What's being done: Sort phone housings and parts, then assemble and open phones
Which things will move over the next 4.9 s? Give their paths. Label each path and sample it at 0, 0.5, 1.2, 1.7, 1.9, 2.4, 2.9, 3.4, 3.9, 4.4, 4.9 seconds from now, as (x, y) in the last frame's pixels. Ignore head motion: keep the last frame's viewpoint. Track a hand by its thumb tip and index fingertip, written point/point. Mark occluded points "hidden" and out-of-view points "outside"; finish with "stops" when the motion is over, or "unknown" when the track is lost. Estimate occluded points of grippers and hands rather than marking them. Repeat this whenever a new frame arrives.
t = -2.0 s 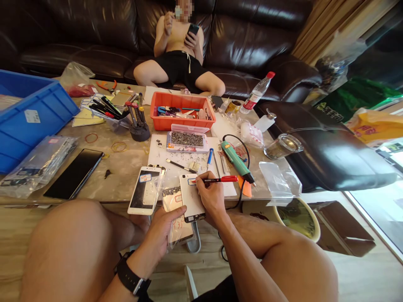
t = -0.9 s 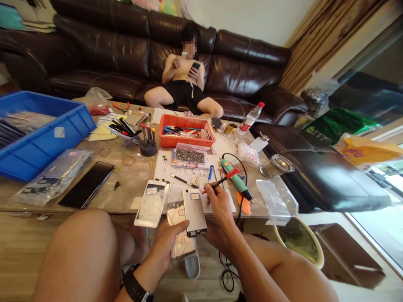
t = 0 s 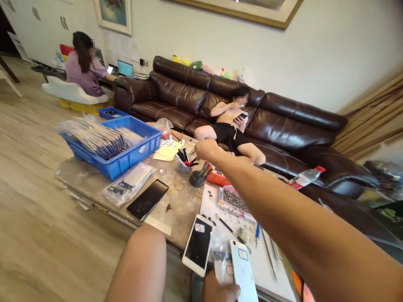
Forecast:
white phone housing with blue-edged label: (244, 272) (245, 273) outside (300, 273) (298, 279) (308, 283) outside outside outside outside outside
clear zip bag with gold phone: (224, 268) (226, 269) outside outside outside outside outside outside outside hidden outside
left hand: (243, 288)/(242, 271) (244, 289)/(239, 270) outside outside outside outside outside outside outside outside outside
right hand: (187, 143)/(192, 144) (190, 156)/(193, 151) (299, 294)/(291, 294) (337, 280)/(319, 272) (337, 285)/(320, 275) (347, 291)/(327, 281) outside outside outside outside outside

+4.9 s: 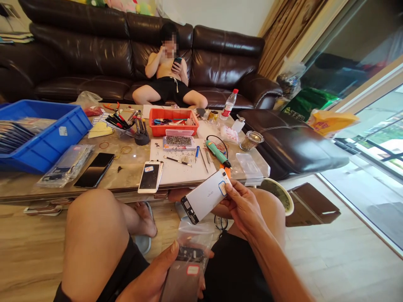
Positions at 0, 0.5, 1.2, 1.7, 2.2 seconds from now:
white phone housing with blue-edged label: (205, 196) (200, 192) (204, 202) (199, 204) (192, 218)
clear zip bag with gold phone: (186, 271) (183, 262) (184, 254) (184, 257) (185, 250)
left hand: (177, 238)/(204, 252) (175, 237)/(197, 250) (179, 227)/(196, 242) (181, 220)/(199, 240) (181, 216)/(204, 234)
right hand: (225, 184)/(221, 184) (216, 179)/(214, 179) (212, 184)/(209, 185) (203, 186)/(200, 190) (196, 196)/(192, 199)

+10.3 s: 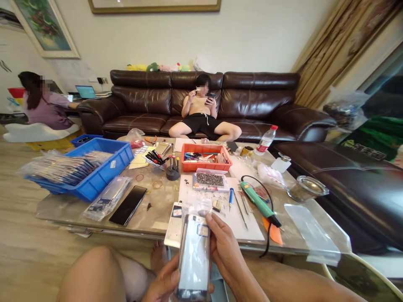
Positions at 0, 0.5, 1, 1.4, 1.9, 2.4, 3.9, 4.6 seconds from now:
white phone housing with blue-edged label: (195, 256) (196, 258) (194, 258) (195, 258) (195, 259) (196, 262) (198, 268) hidden
clear zip bag with gold phone: (194, 253) (195, 255) (193, 256) (193, 256) (193, 257) (194, 259) (196, 265) (215, 273)
left hand: (180, 272)/(197, 256) (181, 267)/(195, 254) (180, 264)/(194, 255) (176, 258)/(201, 257) (179, 264)/(198, 261) (183, 278)/(196, 258) (189, 287)/(200, 260) (206, 300)/(206, 273)
right hand: (206, 213)/(199, 215) (207, 218)/(200, 215) (206, 220)/(199, 215) (207, 223)/(201, 218) (208, 224)/(202, 219) (208, 224)/(201, 225) (209, 228)/(204, 232) (223, 235)/(206, 233)

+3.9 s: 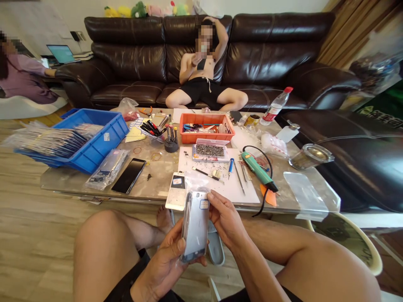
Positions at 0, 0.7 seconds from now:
clear zip bag with gold phone: (194, 223) (212, 229)
left hand: (187, 240)/(198, 219) (203, 248)/(204, 229)
right hand: (206, 192)/(201, 196) (221, 198)/(204, 197)

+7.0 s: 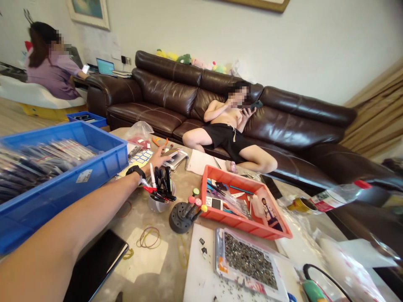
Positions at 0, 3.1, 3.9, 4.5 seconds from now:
stack of bagged phone parts: hidden (37, 265) (37, 265) (46, 247)

